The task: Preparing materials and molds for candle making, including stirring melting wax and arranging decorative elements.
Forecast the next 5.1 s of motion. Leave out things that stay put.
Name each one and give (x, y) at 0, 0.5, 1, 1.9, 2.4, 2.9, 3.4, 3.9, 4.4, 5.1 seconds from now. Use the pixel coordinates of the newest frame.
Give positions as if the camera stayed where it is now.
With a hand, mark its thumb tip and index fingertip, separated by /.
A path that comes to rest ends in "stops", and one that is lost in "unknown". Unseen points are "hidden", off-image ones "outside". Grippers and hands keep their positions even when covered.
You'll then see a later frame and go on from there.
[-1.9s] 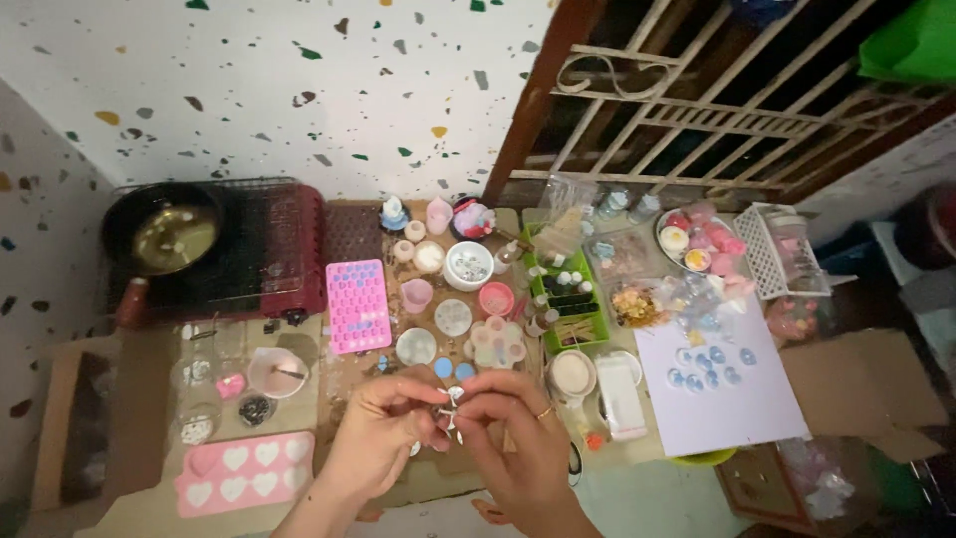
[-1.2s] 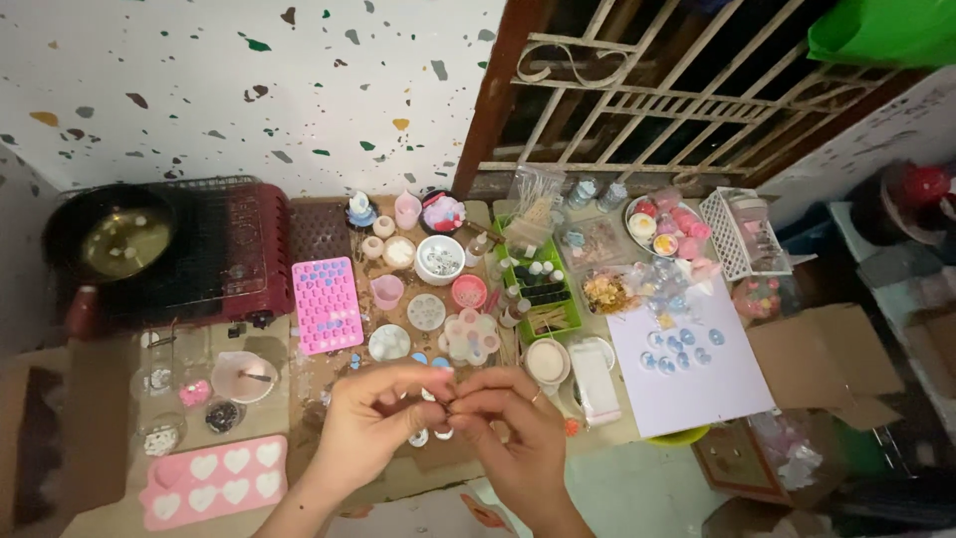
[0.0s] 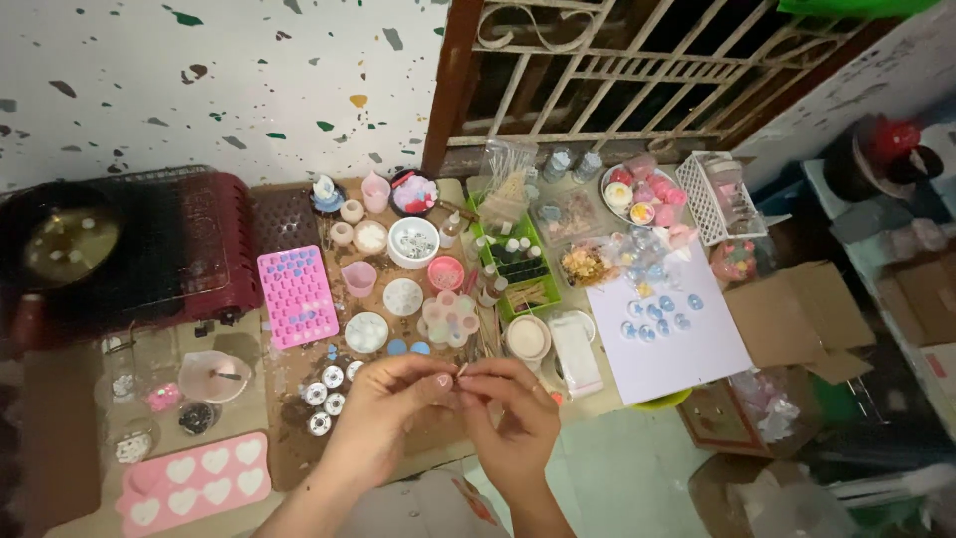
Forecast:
short white wick with metal tab: (459, 372) (470, 381) (475, 375) (477, 360) (458, 336) (432, 316) (410, 330) (400, 354) (393, 363) (382, 380)
silver metal scissors: hidden hidden hidden (518, 402) (505, 402) (513, 386) (471, 440) (447, 427) (437, 427) (426, 440)
left hand: (442, 383)/(452, 370) (455, 375)/(463, 376) (467, 376)/(471, 380) (468, 360)/(472, 351) (436, 336)/(462, 341) (413, 319)/(419, 318) (388, 332)/(400, 327) (382, 358)/(392, 333) (372, 370)/(397, 330) (362, 390)/(384, 348)
right hand: (461, 400)/(461, 386) (468, 391)/(471, 373) (484, 383)/(487, 376) (525, 370)/(521, 363) (517, 416)/(525, 403) (519, 406)/(522, 410) (481, 489)/(473, 487) (453, 434)/(448, 477) (449, 431)/(440, 473) (436, 486)/(427, 480)

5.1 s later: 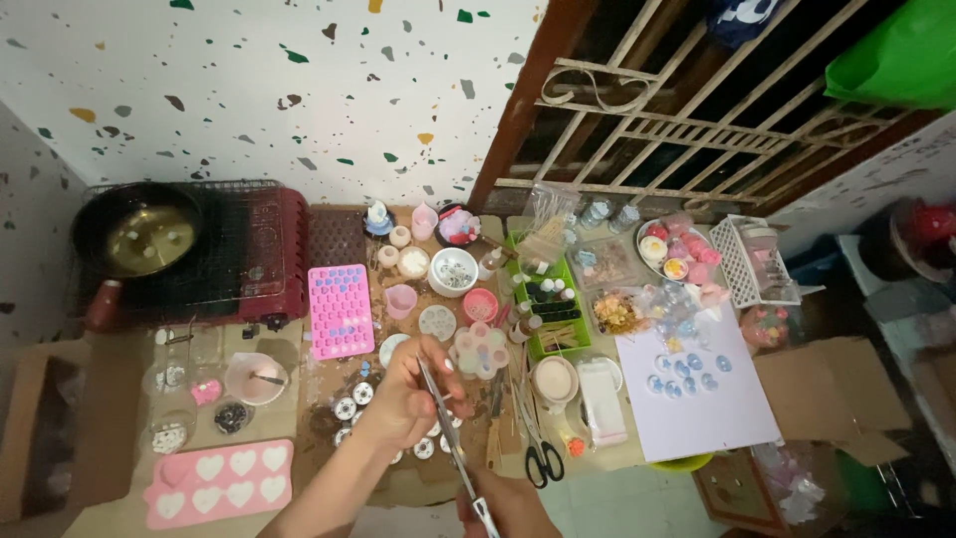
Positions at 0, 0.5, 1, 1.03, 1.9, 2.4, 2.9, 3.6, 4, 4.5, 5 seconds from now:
short white wick with metal tab: (441, 398) (436, 421) (440, 434) (440, 434) (459, 362) hidden hidden hidden hidden hidden hidden
silver metal scissors: (462, 466) (454, 489) (450, 495) (451, 495) (532, 518) (541, 434) (536, 420) stops
left hand: (424, 404)/(442, 368) (419, 439)/(444, 381) (422, 450)/(449, 391) (422, 452)/(449, 392) (453, 373)/(456, 336) (485, 405)/(484, 396) (479, 406)/(481, 386) (371, 393)/(370, 387) (342, 407)/(345, 410) (328, 430)/(321, 440) (317, 441)/(310, 428)
right hand: (468, 514)/(460, 506) (454, 478)/(446, 470) (459, 527)/(455, 537) (458, 531)/(455, 534) (505, 523)/(516, 525) (537, 455)/(550, 466) (528, 443)/(545, 447) (474, 410)/(479, 409) (471, 406)/(477, 402) (476, 403)/(480, 402) (477, 411)/(485, 410)

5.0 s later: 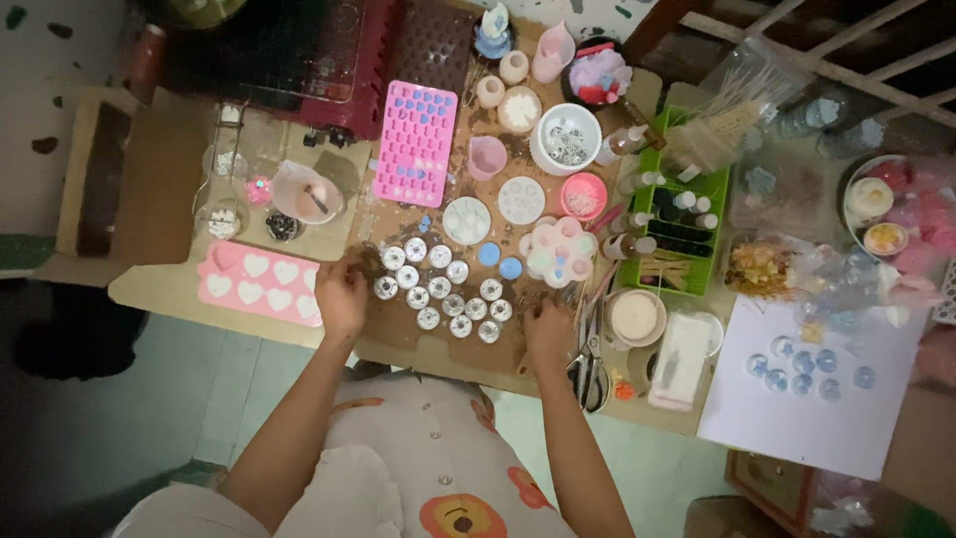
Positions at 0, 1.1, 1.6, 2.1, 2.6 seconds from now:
left hand: (360, 277)/(356, 261) (352, 283)/(350, 274) (346, 287)/(347, 280) (343, 291)/(347, 281) (363, 284)/(364, 275)
right hand: (533, 309)/(541, 310) (541, 318)/(542, 307) (522, 328)/(540, 294) (514, 313)/(518, 294) (525, 307)/(529, 298)

